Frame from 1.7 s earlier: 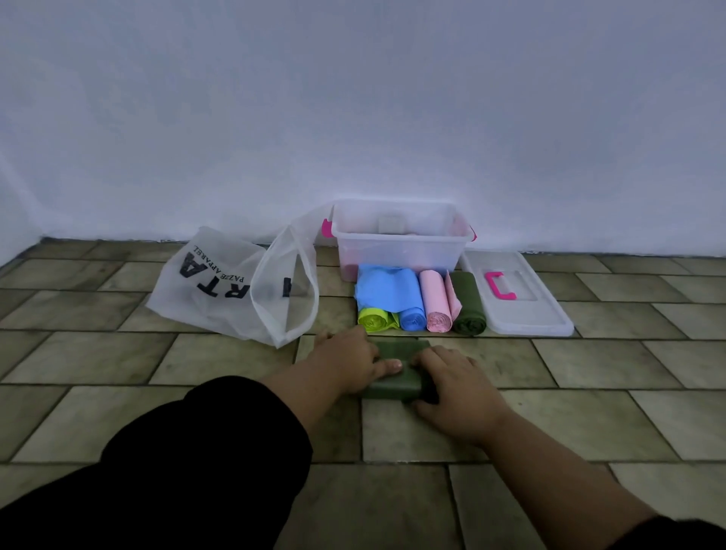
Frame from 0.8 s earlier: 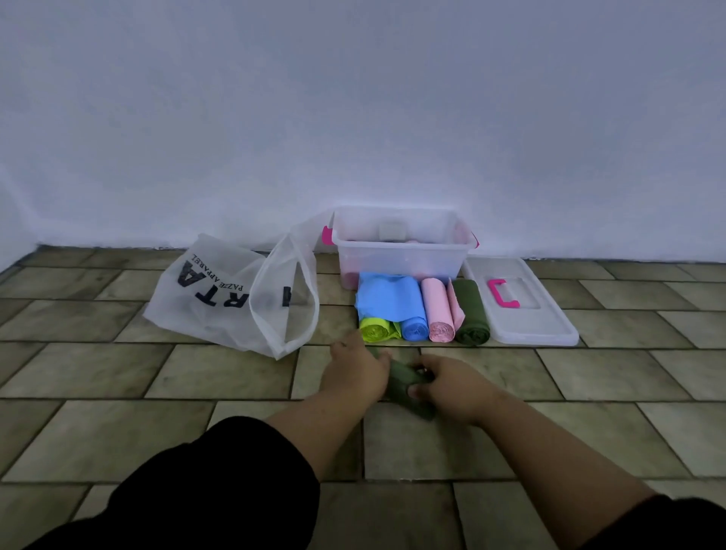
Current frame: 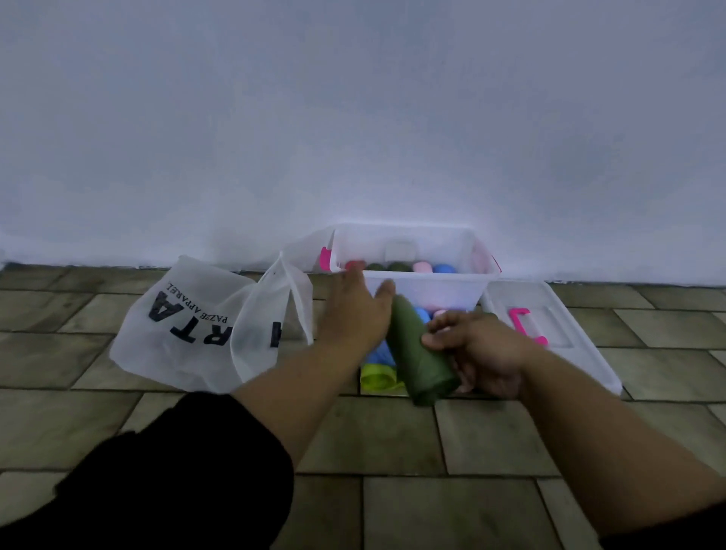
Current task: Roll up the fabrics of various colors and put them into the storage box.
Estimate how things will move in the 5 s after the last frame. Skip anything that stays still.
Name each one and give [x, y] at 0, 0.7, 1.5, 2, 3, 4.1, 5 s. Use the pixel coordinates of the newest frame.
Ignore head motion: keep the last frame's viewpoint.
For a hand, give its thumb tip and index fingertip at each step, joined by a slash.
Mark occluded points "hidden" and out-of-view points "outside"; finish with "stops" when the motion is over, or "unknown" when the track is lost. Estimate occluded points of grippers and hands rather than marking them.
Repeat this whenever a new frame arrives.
dark green fabric roll: [417, 352] [354, 252] stops
dark green fabric roll: [494, 359] [494, 359] [494, 359] [493, 374] [409, 441] [384, 460] [399, 443]
left hand: [389, 277]/[362, 257] [368, 261]/[330, 241] [375, 265]/[338, 238] [370, 477]/[356, 404] [420, 411]/[422, 424] [396, 393]/[400, 399] [399, 407]/[367, 411]
right hand: [421, 347]/[426, 330] [355, 267]/[365, 270] [470, 310]/[473, 301] [483, 395]/[516, 348] [394, 468]/[412, 417] [403, 493]/[383, 418] [414, 428]/[416, 407]

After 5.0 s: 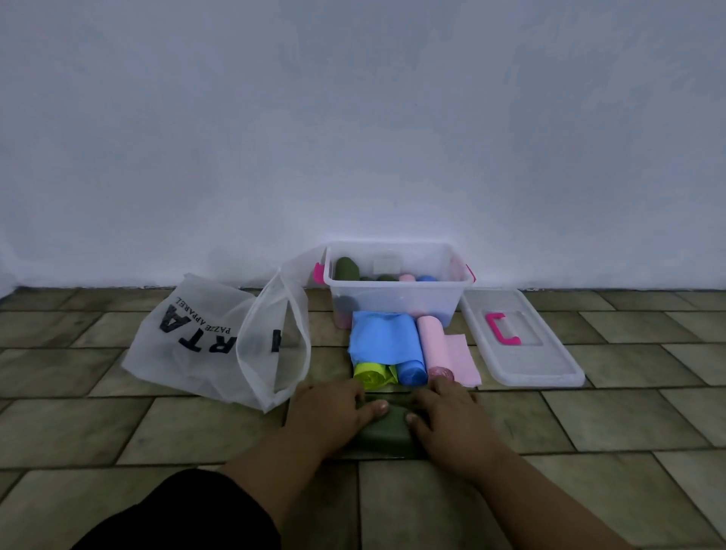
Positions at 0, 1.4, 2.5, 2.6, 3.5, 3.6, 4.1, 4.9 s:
dark green fabric roll: [388, 429] [401, 251] [372, 270] stops
pink fabric roll: [434, 349] [434, 349] [434, 349] [434, 349] [389, 459] [384, 461] [392, 467] [394, 449]
left hand: [388, 398]/[360, 405] [364, 273]/[330, 251] [382, 322]/[362, 304] [375, 405]/[358, 388] [380, 416]/[392, 404] [383, 413]/[392, 407] [392, 427]/[393, 416] [391, 418]/[388, 410]
right hand: [401, 415]/[403, 398] [402, 247]/[409, 249] [426, 358]/[437, 338] [433, 363]/[444, 339] [413, 474]/[396, 425] [403, 478]/[382, 423] [427, 479]/[408, 452] [412, 463]/[401, 426]

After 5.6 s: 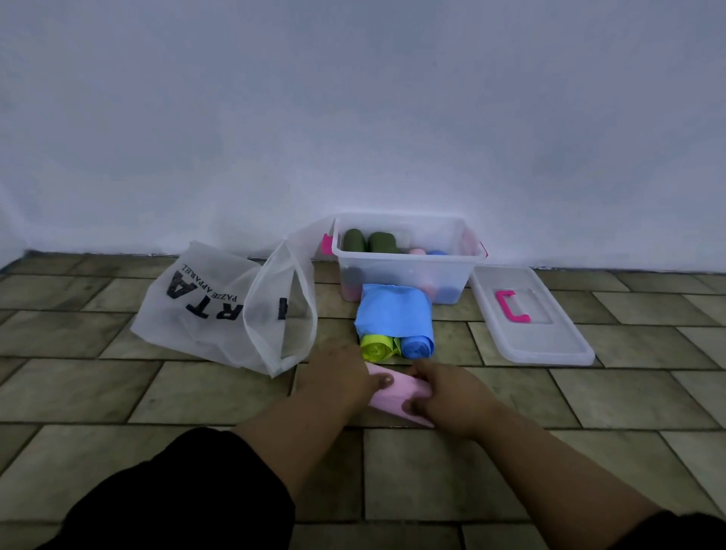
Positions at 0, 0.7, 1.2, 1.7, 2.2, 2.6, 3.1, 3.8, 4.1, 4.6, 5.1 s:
pink fabric roll: [398, 395] [411, 370] [428, 226] [401, 249] [405, 244] stops
blue fabric roll: [412, 322] [412, 322] [412, 322] [412, 322] [410, 318] [423, 345] [449, 292] [416, 405] [416, 395] [417, 435] [425, 430]
left hand: [393, 370]/[357, 348] [415, 329]/[403, 298] [392, 246]/[368, 222] [392, 248]/[370, 226] [391, 245]/[381, 229] [382, 413]/[362, 366] [382, 406]/[363, 356] [420, 369]/[425, 361] [423, 357]/[410, 362] [417, 379]/[417, 379] [423, 393]/[421, 382]
right hand: [401, 399]/[403, 374] [415, 364]/[419, 350] [428, 223]/[436, 224] [409, 257]/[420, 259] [410, 314]/[431, 306] [435, 346]/[443, 341] [463, 323]/[483, 301] [399, 428]/[433, 365] [373, 415]/[416, 382] [424, 459]/[431, 419] [429, 439]/[429, 408]

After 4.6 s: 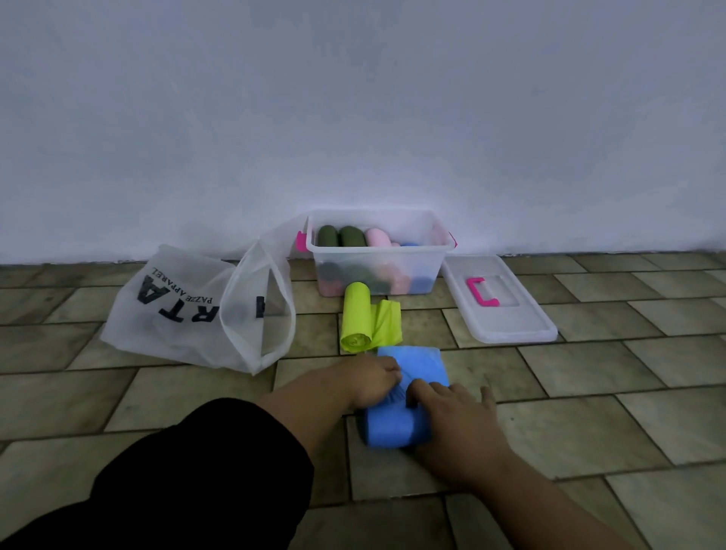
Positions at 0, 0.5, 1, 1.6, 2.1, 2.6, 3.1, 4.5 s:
blue fabric roll: [398, 417] [406, 412] [412, 410] [407, 396] [400, 386] [394, 401] [412, 300] [401, 236]
lime green fabric roll: [357, 318] [357, 318] [357, 318] [357, 318] [357, 318] [357, 318] [357, 318] [346, 329]
left hand: [396, 365]/[396, 366] [402, 378]/[400, 369] [403, 389]/[399, 377] [394, 375]/[381, 376] [400, 379]/[389, 364] [390, 360]/[365, 331] [391, 254]/[369, 241] [360, 256]/[364, 245]
right hand: [405, 438]/[410, 400] [409, 419]/[408, 391] [424, 401]/[423, 390] [414, 409]/[419, 384] [409, 400]/[404, 368] [391, 406]/[405, 407] [417, 303]/[409, 296] [359, 341]/[362, 314]

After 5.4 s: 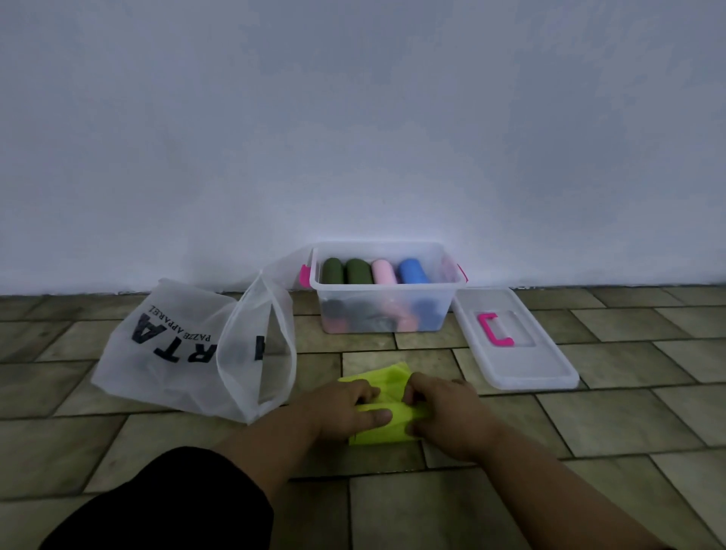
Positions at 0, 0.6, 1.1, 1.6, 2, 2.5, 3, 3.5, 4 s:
lime green fabric roll: [383, 417] [389, 403] [386, 410] [395, 400] [429, 265] [416, 258] [418, 262] [418, 261] [428, 272]
left hand: [389, 410]/[373, 398] [390, 403]/[380, 380] [382, 371]/[340, 358] [402, 355]/[382, 343] [410, 228]/[397, 224] [420, 271]/[414, 282] [409, 275]/[411, 288] [409, 280]/[409, 285] [393, 256]/[382, 257]
right hand: [406, 422]/[406, 396] [391, 386]/[395, 379] [384, 408]/[397, 413] [400, 395]/[396, 391] [430, 274]/[438, 257] [414, 269]/[424, 270] [425, 275]/[433, 283] [423, 278]/[423, 282] [419, 246]/[418, 243]

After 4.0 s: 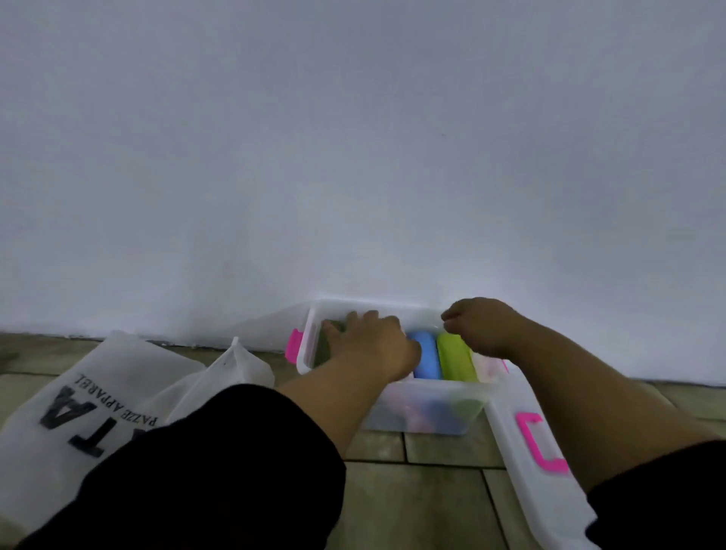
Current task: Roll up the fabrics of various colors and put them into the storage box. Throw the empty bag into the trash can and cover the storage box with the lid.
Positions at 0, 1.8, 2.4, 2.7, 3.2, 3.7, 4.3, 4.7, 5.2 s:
white bag with black lettering: [119, 408] outside outside outside outside outside outside hidden outside
left hand: [413, 334]/[396, 330] outside/[230, 461] [361, 547]/[306, 519] outside/[365, 457] outside outside outside unknown
right hand: [448, 324]/[445, 316] outside outside outside outside outside outside unknown

